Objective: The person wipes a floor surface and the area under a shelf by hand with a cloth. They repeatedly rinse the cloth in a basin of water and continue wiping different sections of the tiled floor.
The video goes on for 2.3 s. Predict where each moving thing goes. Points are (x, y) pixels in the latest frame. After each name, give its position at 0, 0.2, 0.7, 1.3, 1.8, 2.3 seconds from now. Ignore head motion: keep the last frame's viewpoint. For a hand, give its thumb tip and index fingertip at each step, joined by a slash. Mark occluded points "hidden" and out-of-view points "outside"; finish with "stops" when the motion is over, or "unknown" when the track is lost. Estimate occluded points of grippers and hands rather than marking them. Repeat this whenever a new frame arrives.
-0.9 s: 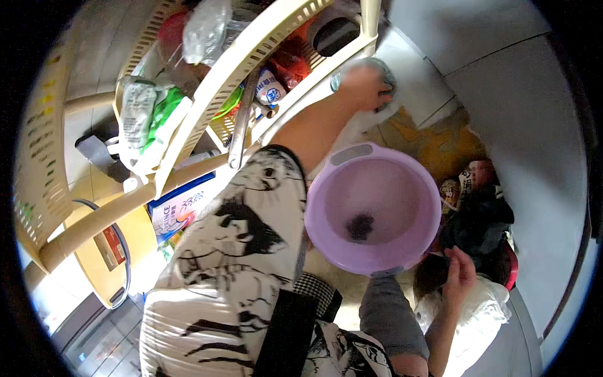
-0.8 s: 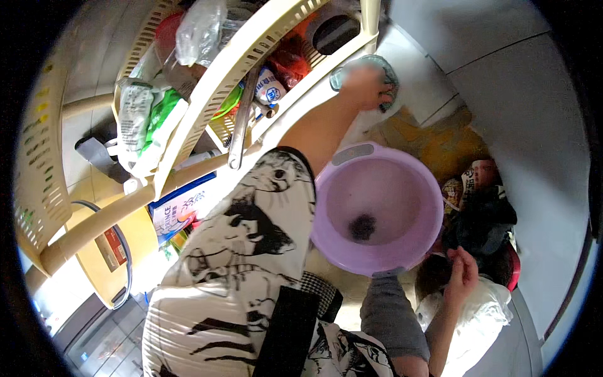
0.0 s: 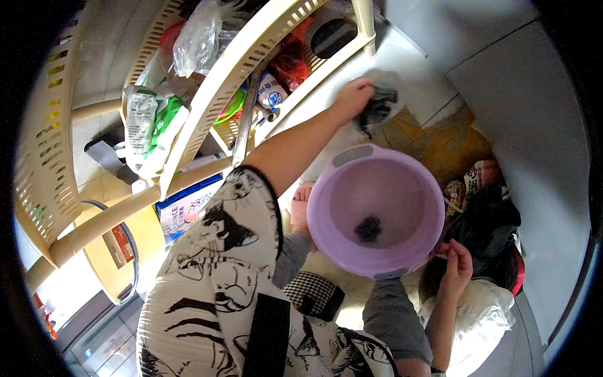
gray-green cleaning cloth: (377, 104) (390, 84) (364, 67) (412, 77) (344, 115) (288, 162)
left hand: (372, 91)/(373, 83) (385, 87)/(389, 68) (363, 73)/(376, 60) (416, 97)/(429, 81) (346, 96)/(340, 76) (288, 160)/(281, 138)
right hand: (454, 249)/(453, 241) (452, 252)/(450, 243) (446, 254)/(444, 248) (444, 253)/(440, 246) (441, 253)/(438, 245) (434, 246)/(433, 238)

